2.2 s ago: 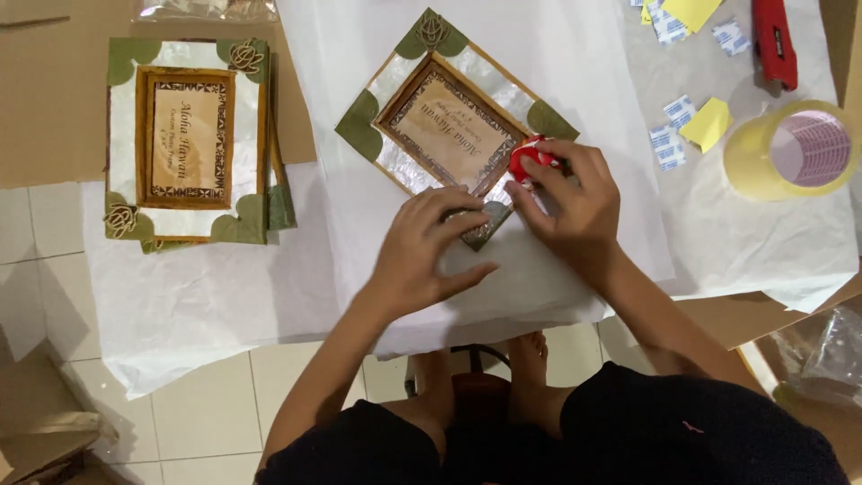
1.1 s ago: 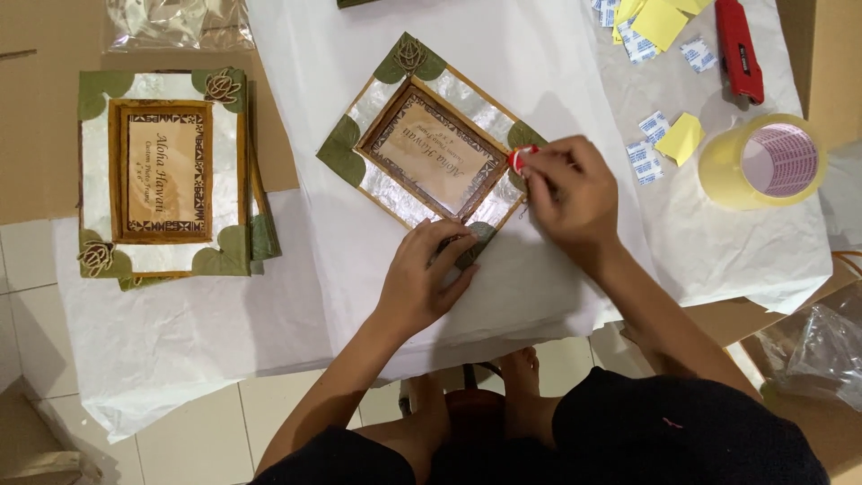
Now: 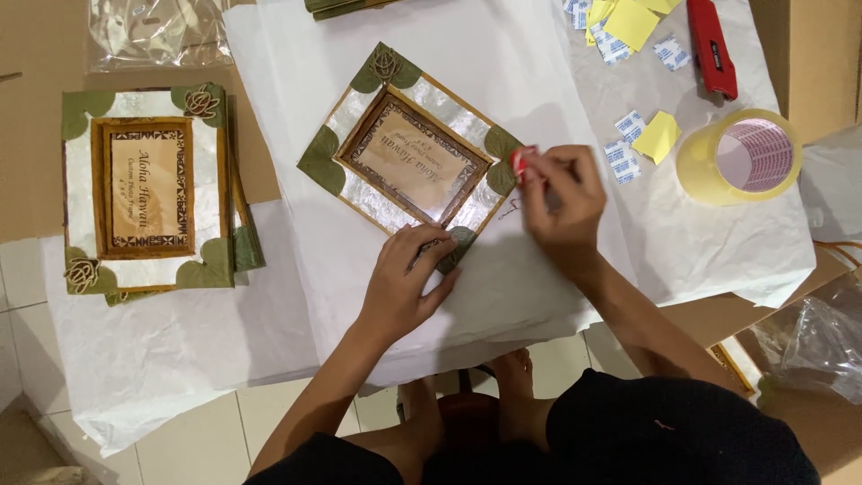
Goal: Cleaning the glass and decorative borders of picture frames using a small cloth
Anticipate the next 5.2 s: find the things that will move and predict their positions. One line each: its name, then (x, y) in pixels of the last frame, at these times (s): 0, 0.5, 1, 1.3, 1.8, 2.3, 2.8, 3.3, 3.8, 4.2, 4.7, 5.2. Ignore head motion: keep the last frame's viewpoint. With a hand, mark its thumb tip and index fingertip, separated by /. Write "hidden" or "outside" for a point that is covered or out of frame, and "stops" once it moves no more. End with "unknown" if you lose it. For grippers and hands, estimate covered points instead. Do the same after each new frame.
picture frame with green leaf corners: (414, 158) (414, 156) (414, 156) (414, 156) (414, 154) (418, 143) (418, 141) (422, 149) (417, 157) (421, 154) (415, 156) (414, 146)
small red patterned cloth: (523, 163) (545, 156) (530, 155) (521, 156) (524, 152) (519, 165) (523, 165) (519, 174) (526, 184) (527, 187) (512, 197) (482, 223)
left hand: (457, 268)/(458, 243) (474, 426)/(490, 425) outside/(478, 476) (460, 434)/(486, 439) (462, 258)/(446, 224) (438, 248)/(431, 221) (434, 247)/(430, 223) (443, 252)/(431, 220) (444, 256)/(428, 231) (442, 256)/(428, 232) (441, 255)/(419, 227) (415, 252)/(440, 222)
right hand: (532, 165)/(524, 153) (552, 159)/(541, 145) (537, 161)/(525, 152) (534, 163)/(519, 152) (537, 159)/(517, 147) (533, 169)/(515, 159) (538, 167)/(522, 159) (531, 176)/(515, 171) (524, 185)/(514, 181) (517, 199)/(513, 183) (511, 206)/(508, 197) (478, 227)/(475, 219)

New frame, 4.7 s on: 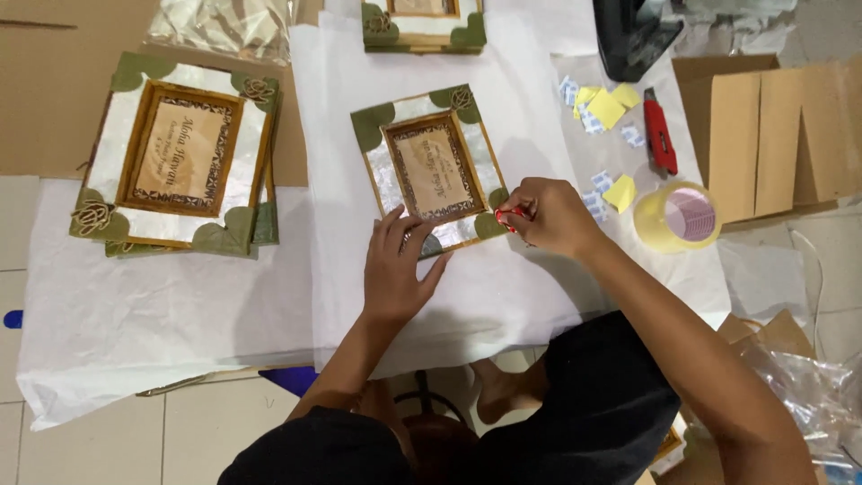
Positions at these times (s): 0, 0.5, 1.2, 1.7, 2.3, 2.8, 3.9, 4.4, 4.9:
small red patterned cloth: (509, 216) (484, 232) (474, 213) (465, 206) (471, 206) (475, 199) (490, 185) (490, 191) (479, 210)
left hand: (445, 254)/(432, 226) (421, 250)/(449, 225) (441, 259)/(461, 241) (438, 261)/(461, 239) (436, 259)/(461, 238) (452, 262)/(468, 230) (457, 265)/(463, 245) (465, 270)/(465, 248) (462, 272)/(469, 236)
right hand: (507, 223)/(505, 215) (480, 234)/(478, 227) (479, 213)/(473, 207) (473, 207)/(467, 205) (478, 209)/(470, 204) (483, 203)/(474, 196) (496, 191)/(487, 185) (498, 200)/(487, 190) (490, 218)/(478, 211)

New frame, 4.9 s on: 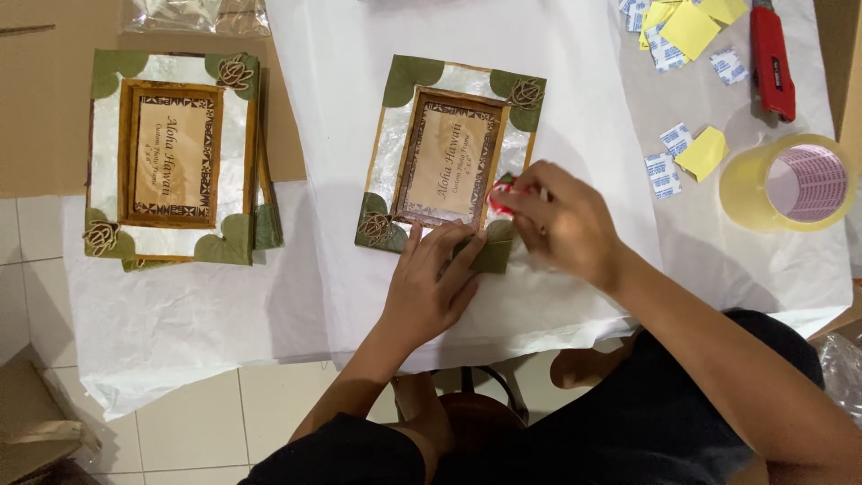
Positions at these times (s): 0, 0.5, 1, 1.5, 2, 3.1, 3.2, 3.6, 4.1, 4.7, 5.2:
picture frame with green leaf corners: (450, 160) (452, 161) (461, 176) (463, 176) (462, 177) (464, 179) (462, 178) (461, 177) (468, 182) (461, 179) (457, 175)
small red patterned cloth: (501, 199) (492, 216) (503, 217) (530, 180) (516, 194) (522, 156) (518, 169) (516, 175) (520, 180) (519, 181) (501, 216)
left hand: (483, 275)/(488, 235) (481, 275)/(486, 236) (491, 298)/(475, 260) (494, 302)/(473, 264) (492, 302)/(473, 264) (493, 302)/(474, 264) (492, 301)/(474, 264) (491, 302)/(471, 265) (470, 315)/(477, 269) (471, 333)/(488, 294) (466, 332)/(485, 289)
right hand: (516, 208)/(500, 201) (504, 221)/(489, 216) (508, 217)/(505, 209) (535, 191)/(524, 189) (524, 201)/(514, 195) (540, 174)/(523, 157) (535, 186)/(519, 176) (533, 189)/(516, 168) (533, 196)/(523, 186) (532, 197)/(521, 182) (513, 226)/(504, 212)

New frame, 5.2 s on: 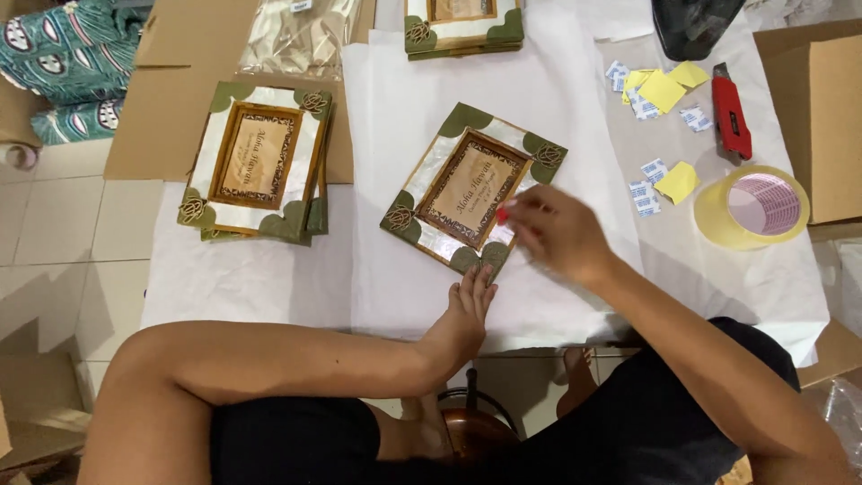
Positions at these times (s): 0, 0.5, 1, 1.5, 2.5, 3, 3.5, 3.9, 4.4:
small red patterned cloth: (505, 214) (508, 216) (525, 201) (504, 213) (489, 234) (495, 219) (510, 200) (492, 237) (528, 178)
left hand: (471, 328)/(490, 288) (470, 325)/(489, 288) (468, 325)/(492, 289) (476, 330)/(520, 311) (436, 334)/(526, 314) (446, 342)/(526, 315) (455, 339)/(529, 318) (469, 335)/(528, 318) (465, 334)/(527, 317)
right hand: (514, 223)/(508, 212) (504, 227)/(508, 214) (533, 197)/(530, 183) (510, 225)/(508, 214) (504, 238)/(494, 233) (499, 228)/(500, 216) (517, 209)/(512, 203) (503, 235)/(497, 233) (535, 186)/(530, 179)

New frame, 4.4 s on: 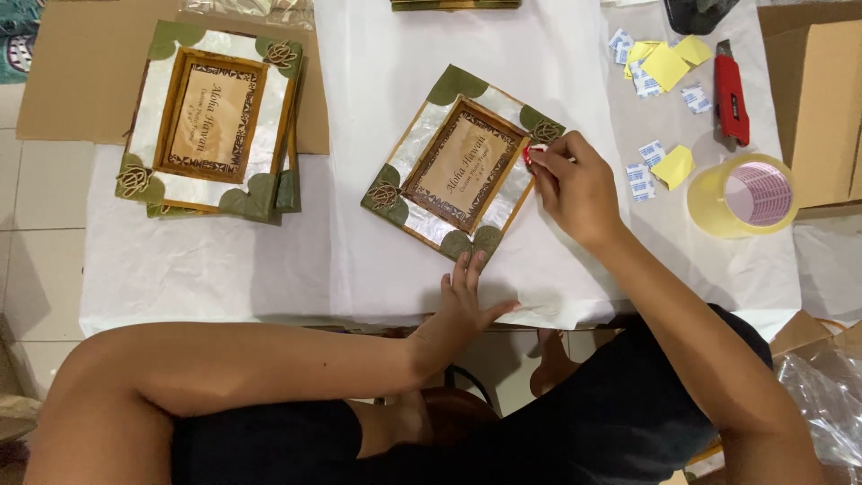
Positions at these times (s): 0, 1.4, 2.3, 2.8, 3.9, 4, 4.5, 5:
small red patterned cloth: (529, 158) (494, 203) (474, 222) (491, 205) (493, 198) (490, 206) (507, 176) (506, 190)
left hand: (452, 318)/(518, 302) (447, 326)/(520, 302) (447, 316)/(521, 301) (460, 323)/(519, 302) (453, 315)/(520, 299) (461, 318)/(519, 301) (472, 316)/(519, 301) (473, 308)/(532, 307)
right hand: (536, 167)/(531, 159) (504, 212)/(501, 207) (488, 226)/(482, 222) (504, 211)/(498, 203) (505, 201)/(493, 193) (501, 203)/(489, 195) (516, 178)/(506, 172) (514, 199)/(505, 192)

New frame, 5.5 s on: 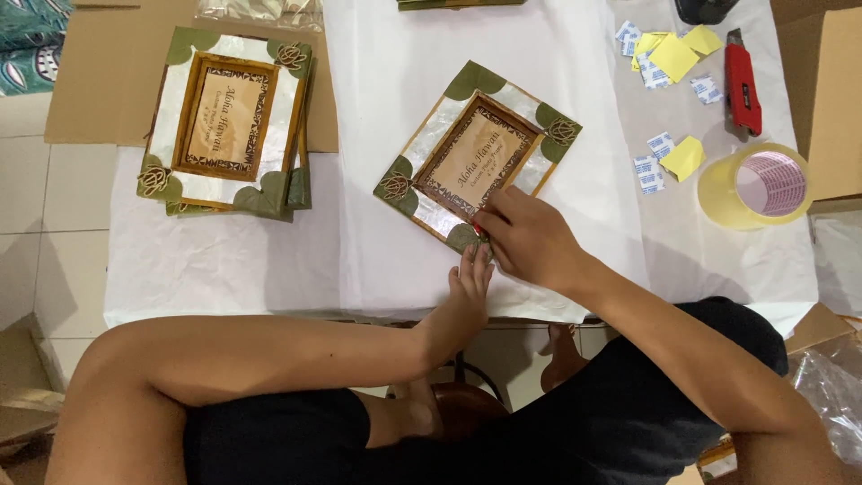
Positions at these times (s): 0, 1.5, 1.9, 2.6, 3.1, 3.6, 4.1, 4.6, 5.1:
picture frame with green leaf corners: (477, 159) (474, 160) (483, 186) (480, 196) (477, 195) stops
small red patterned cloth: (480, 230) (548, 155) (531, 223) (535, 238) (536, 220) (529, 221) (544, 193) (540, 222) (542, 208)
left hand: (469, 300)/(492, 266) (443, 293)/(451, 263) (446, 293)/(451, 269) (475, 293)/(501, 260) (470, 390)/(484, 297) (537, 339)/(503, 260) (529, 342)/(505, 260) stops
right hand: (489, 227)/(483, 223) (558, 162)/(555, 143) (543, 243)/(553, 227) (551, 243)/(550, 236) (557, 219)/(549, 215) (540, 242)/(538, 226) (540, 226)/(539, 193) (543, 260)/(535, 222) (517, 243)/(526, 210)

